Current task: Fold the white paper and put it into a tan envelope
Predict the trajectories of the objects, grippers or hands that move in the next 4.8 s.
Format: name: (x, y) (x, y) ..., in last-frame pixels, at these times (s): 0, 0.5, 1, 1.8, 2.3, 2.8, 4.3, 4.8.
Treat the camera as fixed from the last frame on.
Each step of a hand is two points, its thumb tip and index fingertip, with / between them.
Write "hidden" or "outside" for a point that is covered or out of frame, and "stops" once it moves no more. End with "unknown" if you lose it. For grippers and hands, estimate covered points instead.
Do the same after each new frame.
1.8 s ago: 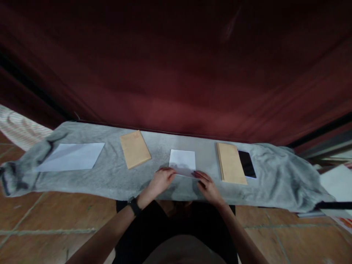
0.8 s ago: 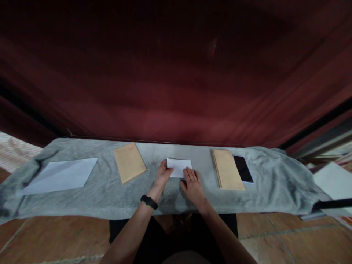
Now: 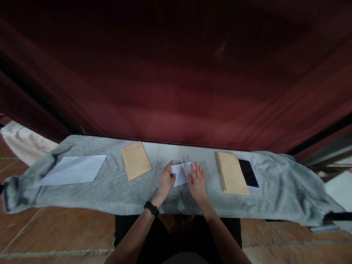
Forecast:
tan envelope: (137, 161) (137, 161) (137, 161) (155, 173) (164, 185) (176, 191) (171, 186) (153, 184)
left hand: (172, 175)/(172, 162) (185, 178)/(181, 168) (169, 180)/(167, 170) (163, 192)/(167, 188) (172, 210)/(175, 177) (175, 208)/(184, 181) (171, 199)/(176, 175) (158, 195)/(154, 172)
right hand: (189, 176)/(191, 165) (184, 179)/(181, 168) (188, 174)/(190, 164) (170, 182)/(167, 183) (180, 193)/(177, 190) (194, 191)/(192, 191) unknown

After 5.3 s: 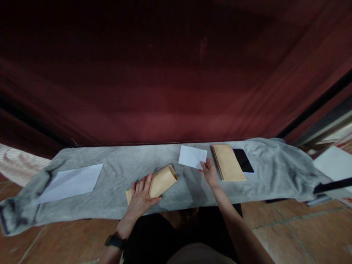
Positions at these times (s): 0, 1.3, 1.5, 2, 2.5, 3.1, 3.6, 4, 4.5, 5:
white folded paper: (193, 157) (189, 173) hidden hidden hidden hidden hidden hidden hidden hidden
tan envelope: (152, 186) (169, 183) (170, 181) (183, 167) stops
left hand: (159, 195)/(151, 174) (173, 196)/(171, 172) (173, 194)/(174, 170) (183, 181)/(174, 171) (176, 177)/(174, 165) (194, 168)/(195, 160) (190, 164)/(192, 156) (185, 181)/(188, 174) (180, 184)/(184, 177) (175, 185)/(173, 174)
right hand: (200, 162)/(199, 162) (189, 180)/(187, 179) (191, 179)/(191, 174) (193, 180)/(192, 176) (200, 181)/(199, 178) (192, 189)/(187, 181) (192, 190)/(187, 181) (192, 186)/(188, 182) (185, 192)/(182, 183) (185, 195)/(188, 181)

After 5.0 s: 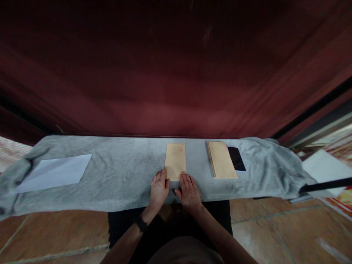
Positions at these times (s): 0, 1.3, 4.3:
tan envelope: (175, 161) (194, 161) (195, 160)
left hand: (167, 180)/(166, 169) (184, 176)/(187, 166) (188, 174)/(186, 168)
right hand: (177, 190)/(180, 176) (198, 176)/(192, 177) (195, 177)/(194, 168)

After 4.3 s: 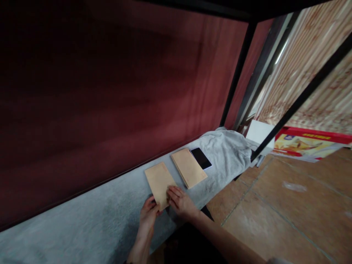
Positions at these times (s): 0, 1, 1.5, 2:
tan envelope: (162, 185) (189, 168) stops
black-screened smartphone: (201, 158) (200, 158) (210, 155) (168, 198)
left hand: (161, 204)/(157, 198) (186, 182)/(182, 176) (177, 185)/(175, 182) (158, 196)/(167, 193)
right hand: (170, 203)/(166, 193) (202, 150)/(204, 148) (217, 152)/(214, 149) (177, 192)/(173, 185)

